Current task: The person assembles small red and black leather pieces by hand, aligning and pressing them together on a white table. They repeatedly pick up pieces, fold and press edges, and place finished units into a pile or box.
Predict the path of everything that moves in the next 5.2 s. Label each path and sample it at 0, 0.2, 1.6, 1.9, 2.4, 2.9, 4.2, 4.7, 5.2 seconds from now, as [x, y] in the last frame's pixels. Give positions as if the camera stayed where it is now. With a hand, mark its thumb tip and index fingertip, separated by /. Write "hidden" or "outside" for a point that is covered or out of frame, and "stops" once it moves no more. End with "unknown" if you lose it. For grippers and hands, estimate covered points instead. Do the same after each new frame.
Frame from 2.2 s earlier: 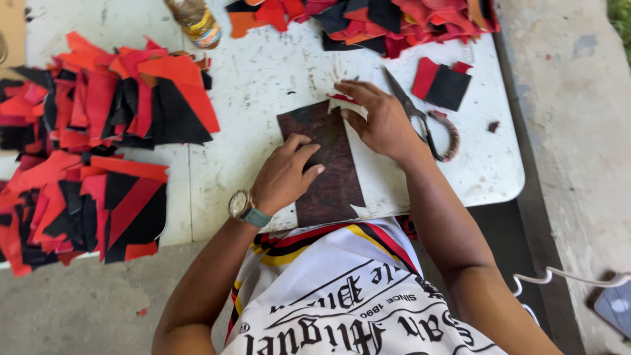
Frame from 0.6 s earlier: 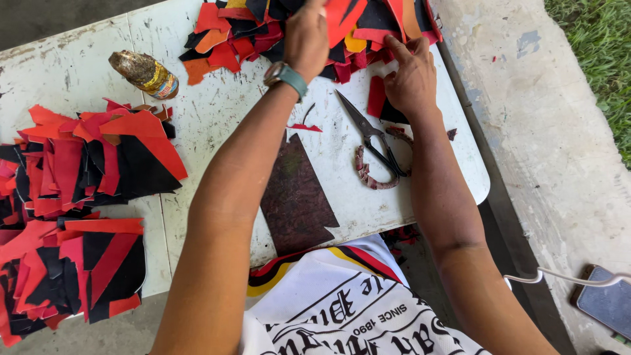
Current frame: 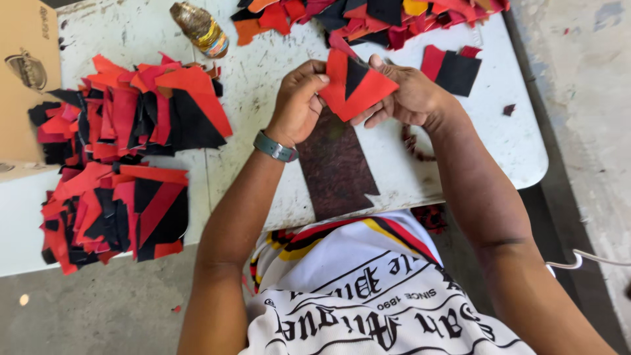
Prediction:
red, orange and black leather patchwork piece: [355, 84] [332, 110] [336, 114] [334, 115] [334, 115] [335, 117] [348, 152] stops
left hand: [326, 76]/[334, 70] [322, 116]/[321, 104] [292, 116]/[314, 123] [287, 117]/[312, 124] [289, 117]/[309, 126] [296, 122]/[307, 131] [325, 143]/[316, 127] [351, 187]/[351, 158] [345, 182]/[353, 157]
right hand: [377, 57]/[353, 78] [352, 93]/[340, 76] [384, 68]/[367, 71] [393, 60]/[364, 72] [396, 60]/[361, 74] [379, 71]/[360, 77] [382, 152]/[383, 121] [390, 113]/[387, 109] [403, 103]/[393, 103]

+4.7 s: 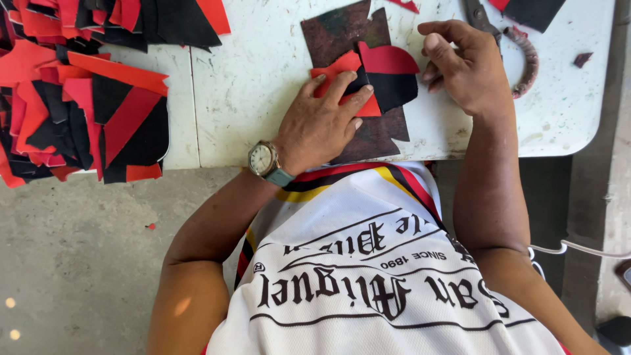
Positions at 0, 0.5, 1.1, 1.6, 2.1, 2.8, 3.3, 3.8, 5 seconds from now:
red, orange and black leather patchwork piece: [365, 81] [366, 80] [375, 85] [360, 83] [348, 25] stops
left hand: [360, 125]/[366, 90] [353, 118]/[368, 89] [368, 97]/[367, 71] [345, 77]/[331, 54] [328, 35]/[317, 30] outside/[319, 13] outside/[324, 14] outside/[321, 14] [315, 15]/[327, 20]
right hand: [428, 39]/[422, 32] [447, 28]/[430, 26] [431, 39]/[425, 29] [393, 74]/[405, 54] outside outside outside outside outside

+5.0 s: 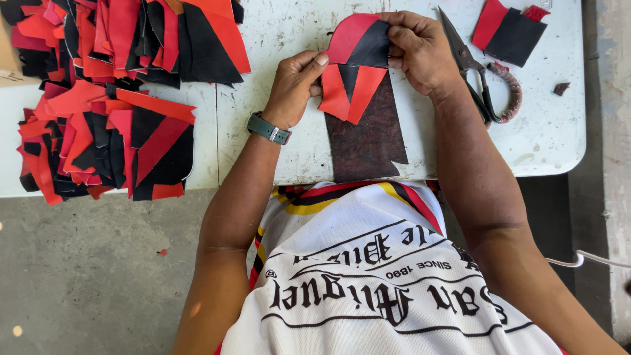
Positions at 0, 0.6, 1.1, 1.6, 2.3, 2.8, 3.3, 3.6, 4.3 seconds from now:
red, orange and black leather patchwork piece: [356, 65] [356, 67] [353, 67] [353, 67] [354, 71] [353, 69] [353, 68] [352, 84] [352, 84]
left hand: [323, 57]/[334, 61] [325, 57]/[336, 61] [302, 42]/[332, 54] [299, 42]/[336, 57] [333, 105]/[336, 61] [331, 100]/[337, 61] [338, 96]/[340, 64] [292, 57]/[301, 54] [309, 53]/[308, 26]
right hand: [392, 30]/[377, 21] [391, 58]/[376, 27] [404, 21]/[377, 19] [410, 13]/[378, 20] [411, 11]/[376, 21] [389, 39]/[377, 23] [377, 61]/[371, 26] [408, 15]/outside [405, 40]/[386, 10]

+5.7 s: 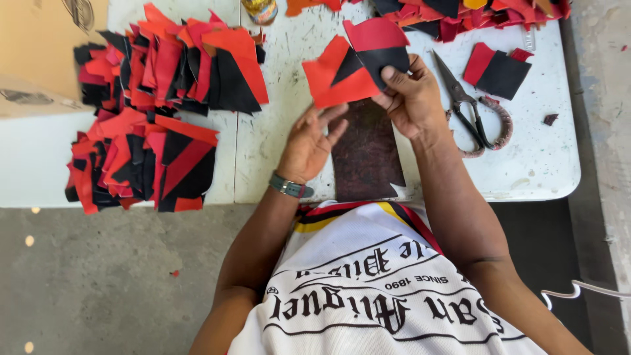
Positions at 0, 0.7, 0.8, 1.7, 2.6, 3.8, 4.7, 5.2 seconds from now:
red, orange and black leather patchwork piece: [357, 62] [384, 80] [384, 82] [380, 89] [369, 85] [372, 108] [377, 111] [374, 114]
left hand: [314, 119]/[328, 95] [366, 100]/[362, 77] [367, 102]/[365, 78] [359, 112]/[360, 95] [366, 111]/[363, 107] [368, 111]/[379, 90] [364, 111]/[372, 71] [366, 108]/[368, 80]
right hand: [387, 67]/[393, 58] [390, 109]/[391, 83] [392, 109]/[389, 86] [388, 119]/[388, 83] [368, 113]/[382, 86] [396, 120]/[396, 95] [381, 115]/[399, 108] [378, 113]/[388, 100]

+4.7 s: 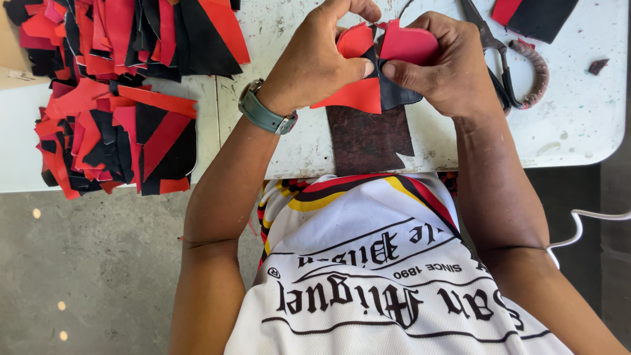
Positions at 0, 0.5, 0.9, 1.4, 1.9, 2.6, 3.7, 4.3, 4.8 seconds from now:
red, orange and black leather patchwork piece: [380, 67] [376, 72] [374, 66] [371, 70] [367, 74] [370, 72] [374, 73] [366, 74] [371, 72]
left hand: [365, 67]/[374, 14] [367, 63]/[369, 26] [362, 57]/[358, 26] [357, 57]/[357, 17] [358, 48]/[348, 20] [362, 48]/[349, 22] [370, 66]/[355, 27] [358, 86]/[359, 60] [367, 78]/[364, 59]
right hand: [385, 70]/[407, 60] [381, 68]/[392, 50] [380, 59]/[399, 61] [376, 60]/[387, 61] [375, 57]/[381, 46] [377, 49]/[384, 46] [379, 68]/[384, 54] [377, 75]/[374, 74] [384, 60]/[381, 59]

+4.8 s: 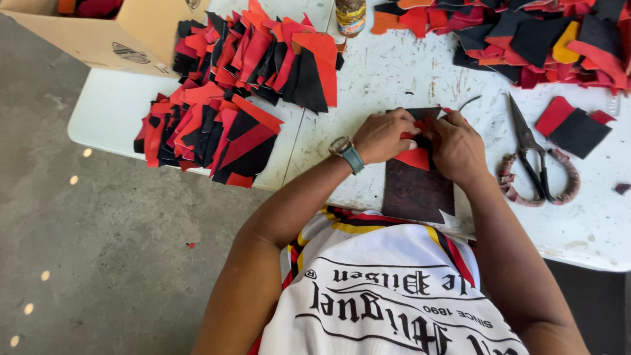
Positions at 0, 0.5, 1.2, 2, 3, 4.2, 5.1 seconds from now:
red, orange and black leather patchwork piece: [421, 144] [420, 144] [418, 143] [420, 144] [430, 142] [430, 135] [416, 135]
left hand: [416, 148]/[418, 132] [416, 150]/[420, 132] [417, 149]/[417, 127] [418, 149]/[421, 129] [418, 151]/[429, 123] [419, 151]/[429, 120] [415, 151]/[427, 115]
right hand: [435, 138]/[432, 136] [432, 143]/[429, 141] [414, 156]/[426, 127] [408, 164]/[425, 128] [424, 176]/[433, 158] [419, 171]/[432, 142] [416, 141]/[431, 108]

